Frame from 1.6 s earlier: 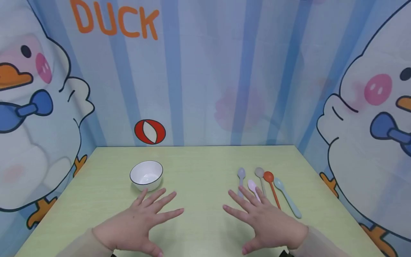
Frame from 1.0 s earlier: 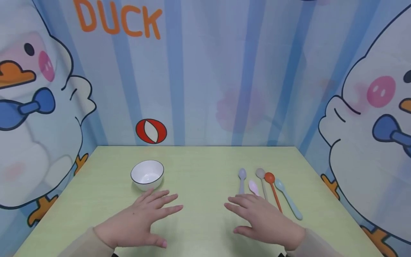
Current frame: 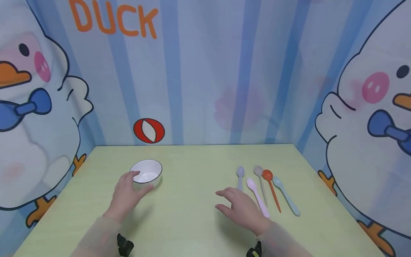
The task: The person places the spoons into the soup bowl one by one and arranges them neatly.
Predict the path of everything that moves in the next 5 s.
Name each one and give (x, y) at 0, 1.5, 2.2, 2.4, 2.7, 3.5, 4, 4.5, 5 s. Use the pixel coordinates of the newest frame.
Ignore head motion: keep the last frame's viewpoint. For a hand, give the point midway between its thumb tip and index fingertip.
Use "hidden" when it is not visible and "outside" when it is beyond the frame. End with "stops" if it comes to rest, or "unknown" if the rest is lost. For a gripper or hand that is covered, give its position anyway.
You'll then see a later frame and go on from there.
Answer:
white bowl with dark rim: (146, 173) (147, 173) (146, 173) (146, 173) (151, 174) (165, 179) (179, 182) (193, 187) (202, 195)
lavender spoon: (240, 182) (240, 182) (237, 179) (237, 179) (238, 180) (234, 177) stops
right hand: (214, 194) (227, 174) (237, 181) (237, 181) (238, 183) (235, 179) (235, 178) (237, 180) (236, 182)

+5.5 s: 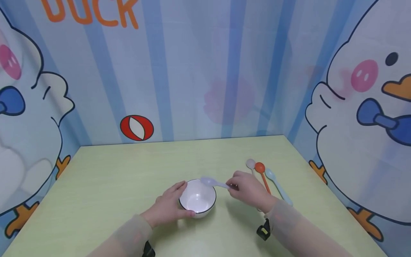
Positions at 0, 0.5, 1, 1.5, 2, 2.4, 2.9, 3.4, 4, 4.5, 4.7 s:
lavender spoon: (220, 184) (212, 195) (205, 198) (205, 198) (204, 198) (203, 194) (201, 188) stops
right hand: (225, 184) (217, 189) (208, 191) (207, 190) (211, 188) (215, 186) (208, 180) (207, 178) (223, 175) (238, 178) (243, 181)

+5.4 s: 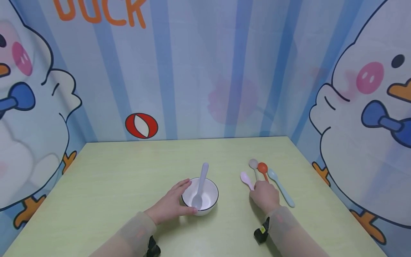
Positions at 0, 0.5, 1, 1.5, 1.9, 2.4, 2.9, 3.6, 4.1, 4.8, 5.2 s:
pink spoon: (251, 187) (248, 182) (238, 177) (220, 188) (211, 193) (207, 197) (207, 196) (210, 192) (209, 190) (206, 187) (206, 187)
right hand: (250, 189) (246, 182) (237, 178) (223, 184) (214, 187) (210, 191) (210, 189) (222, 184) (221, 183) (215, 176) (229, 171)

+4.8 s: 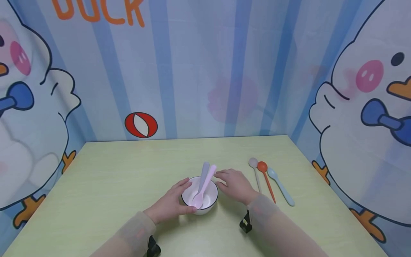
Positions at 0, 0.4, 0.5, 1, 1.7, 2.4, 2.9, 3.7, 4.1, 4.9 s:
thin gray spoon: (257, 176) (257, 176) (257, 176) (257, 176) (259, 176) (253, 171) (229, 176) (212, 194) (212, 192) (211, 190)
right hand: (214, 175) (229, 171) (236, 170) (253, 173) (254, 177) (251, 173) (236, 177) (218, 185) (216, 181) (219, 181)

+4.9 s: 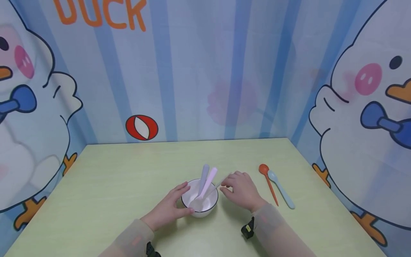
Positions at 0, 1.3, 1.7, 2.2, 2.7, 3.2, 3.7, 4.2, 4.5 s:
orange spoon: (269, 182) (268, 181) (262, 182) (261, 183) (228, 179) (210, 195) stops
right hand: (219, 183) (262, 178) (262, 183) (261, 183) (236, 177) (218, 187) (216, 187) (217, 185) (218, 182)

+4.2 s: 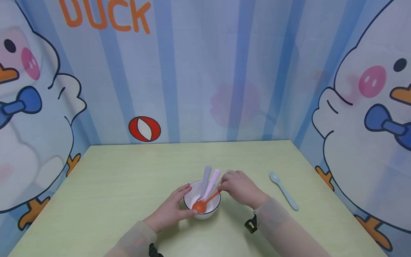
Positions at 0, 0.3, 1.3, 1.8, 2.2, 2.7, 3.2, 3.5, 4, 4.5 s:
light blue spoon: (284, 191) (284, 191) (284, 191) (282, 190) (283, 189) (270, 171) (231, 183) (217, 197) (211, 202) (210, 199)
right hand: (219, 187) (220, 184) (258, 176) (280, 190) (281, 189) (269, 172) (237, 180) (225, 191) (220, 194) (221, 191)

